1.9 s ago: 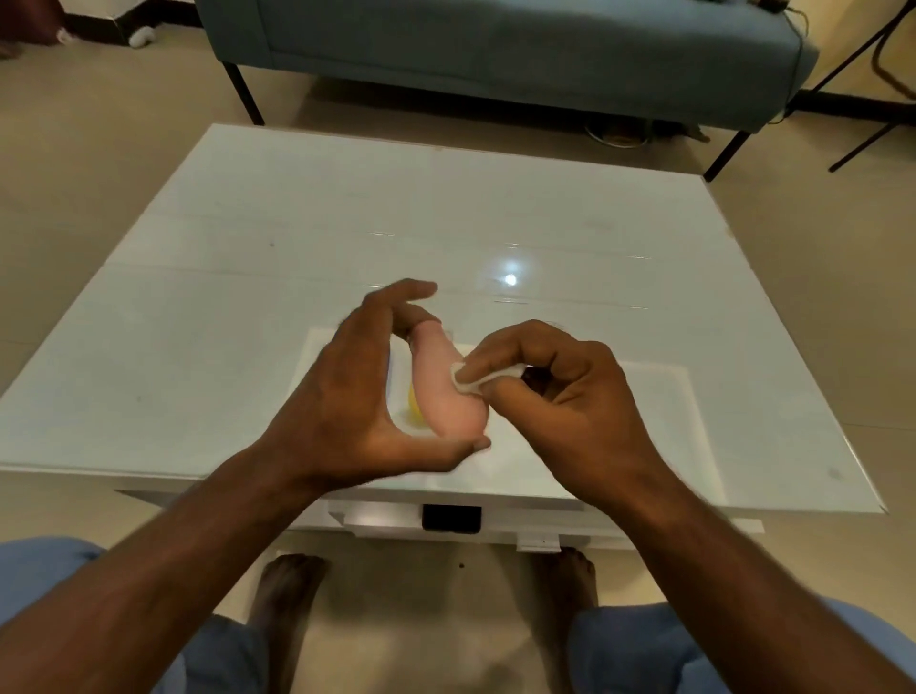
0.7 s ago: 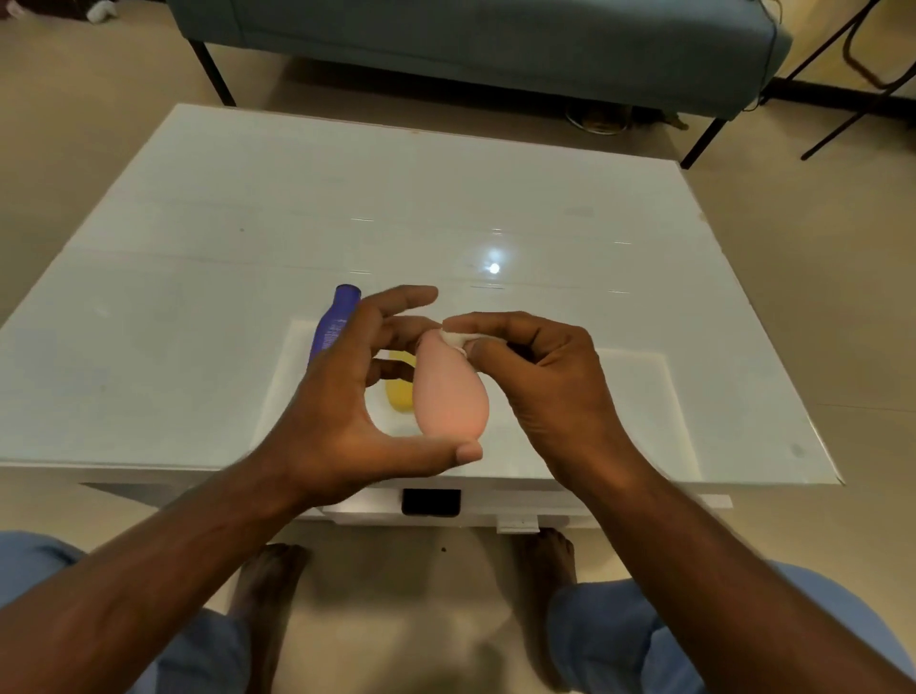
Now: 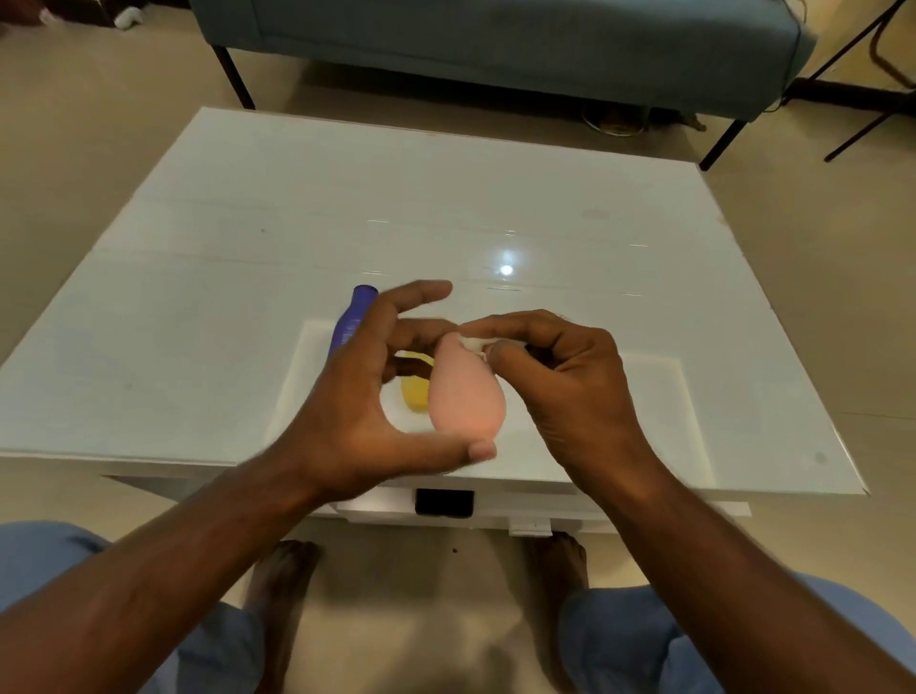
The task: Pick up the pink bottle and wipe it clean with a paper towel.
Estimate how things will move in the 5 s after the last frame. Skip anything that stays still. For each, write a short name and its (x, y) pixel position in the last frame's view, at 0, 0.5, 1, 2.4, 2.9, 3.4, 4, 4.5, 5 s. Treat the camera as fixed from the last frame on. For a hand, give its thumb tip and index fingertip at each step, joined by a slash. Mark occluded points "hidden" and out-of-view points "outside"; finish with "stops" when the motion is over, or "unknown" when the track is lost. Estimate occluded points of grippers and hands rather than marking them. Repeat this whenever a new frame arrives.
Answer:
pink bottle: (465, 391) (447, 339) (451, 351) (453, 353) (437, 339) (461, 369) (450, 381) (458, 395) (459, 386)
crumpled white paper towel: (482, 345) (512, 333) (503, 323) (482, 329) (487, 347) (495, 337) (489, 370) (495, 383) (482, 360)
left hand: (483, 441)/(442, 290) (469, 391)/(422, 263) (479, 398)/(431, 274) (492, 401)/(434, 298) (467, 376)/(420, 285) (499, 411)/(450, 304) (490, 444)/(448, 308) (499, 437)/(460, 319) (495, 454)/(451, 307)
right hand: (494, 339)/(475, 326) (524, 313)/(507, 307) (501, 328)/(489, 314) (485, 335)/(477, 328) (481, 349)/(466, 354) (490, 330)/(474, 330) (478, 363)/(474, 369) (447, 371)/(458, 387) (469, 354)/(455, 392)

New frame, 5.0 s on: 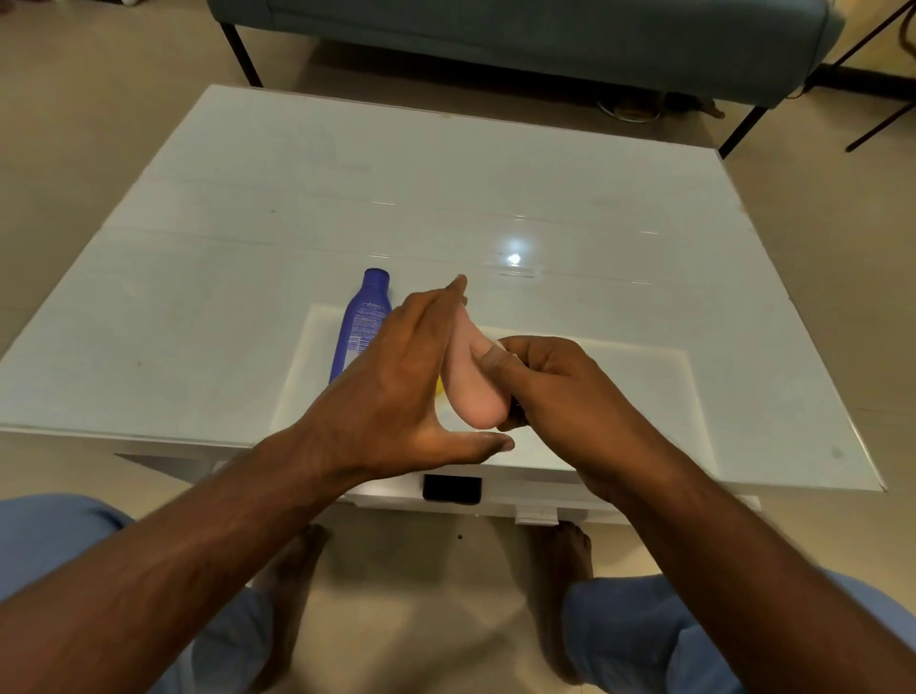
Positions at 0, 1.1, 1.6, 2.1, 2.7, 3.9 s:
pink bottle: (472, 371) (492, 382) (482, 382) stops
crumpled white paper towel: (497, 345) (526, 370) (525, 345) (482, 389) (495, 357) (495, 397)
left hand: (509, 440)/(465, 289) (490, 428)/(478, 353) (486, 458)/(481, 396) (493, 467)/(499, 407) (498, 464)/(503, 396) (486, 454)/(500, 406)
right hand: (483, 338)/(468, 376) (509, 373)/(504, 386) (533, 354)/(519, 359) (481, 392)/(482, 384) (489, 361)/(506, 356) (487, 412)/(492, 406)

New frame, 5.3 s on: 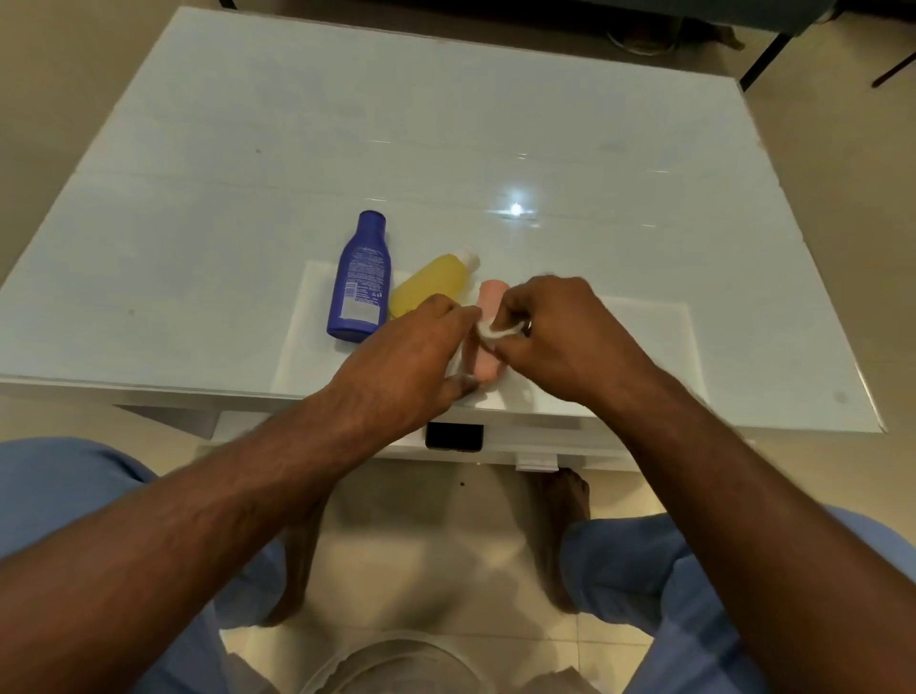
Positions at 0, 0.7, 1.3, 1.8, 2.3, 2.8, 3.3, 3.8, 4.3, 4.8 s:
pink bottle: (487, 333) (493, 326) (497, 332) (506, 329) (488, 320) (472, 312) (504, 334) (475, 273) (489, 270) (494, 306)
crumpled white paper towel: (499, 332) (481, 375) (521, 317) (535, 306) (524, 300) (505, 289) (497, 268) (508, 245) (525, 252) (500, 286)
left hand: (490, 373)/(484, 305) (495, 375)/(490, 314) (503, 362)/(485, 295) (523, 379)/(498, 281) (521, 365)/(478, 275) (513, 341)/(449, 232) (537, 389)/(485, 242) (512, 302)/(443, 205) (514, 297)/(449, 200) (525, 342)/(469, 232)
right hand: (483, 332)/(497, 338) (492, 369)/(485, 374) (501, 324)/(521, 318) (502, 323)/(525, 334) (515, 293)/(507, 307) (517, 282)/(500, 302) (510, 272)/(497, 259) (512, 257)/(512, 242) (518, 259)/(516, 253) (511, 283)/(501, 279)

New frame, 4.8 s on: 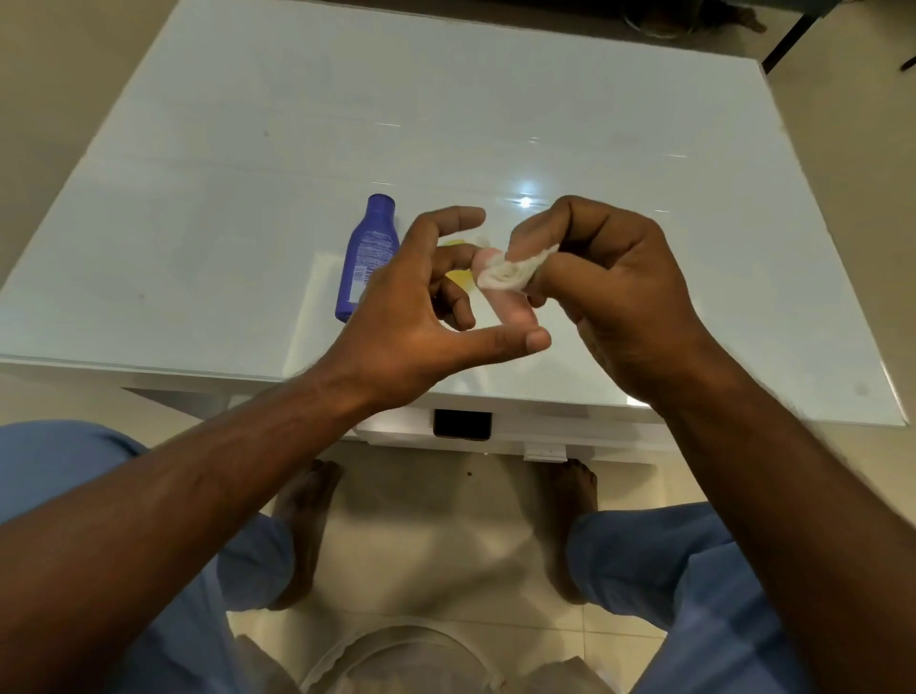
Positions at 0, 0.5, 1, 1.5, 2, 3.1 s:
pink bottle: (505, 291) (504, 258) (501, 278) (494, 257) (494, 287) (496, 354)
crumpled white paper towel: (512, 269) (533, 247) (531, 235) (542, 231) (510, 250) (529, 321)
left hand: (537, 327)/(481, 214) (533, 307)/(477, 192) (539, 336)/(492, 209) (520, 301)/(488, 199) (527, 325)/(495, 232) (515, 411)/(519, 284)
right hand: (523, 266)/(514, 261) (526, 257)/(523, 255) (537, 244)/(529, 235) (535, 234)/(530, 221) (535, 252)/(510, 247) (541, 316)/(522, 302)

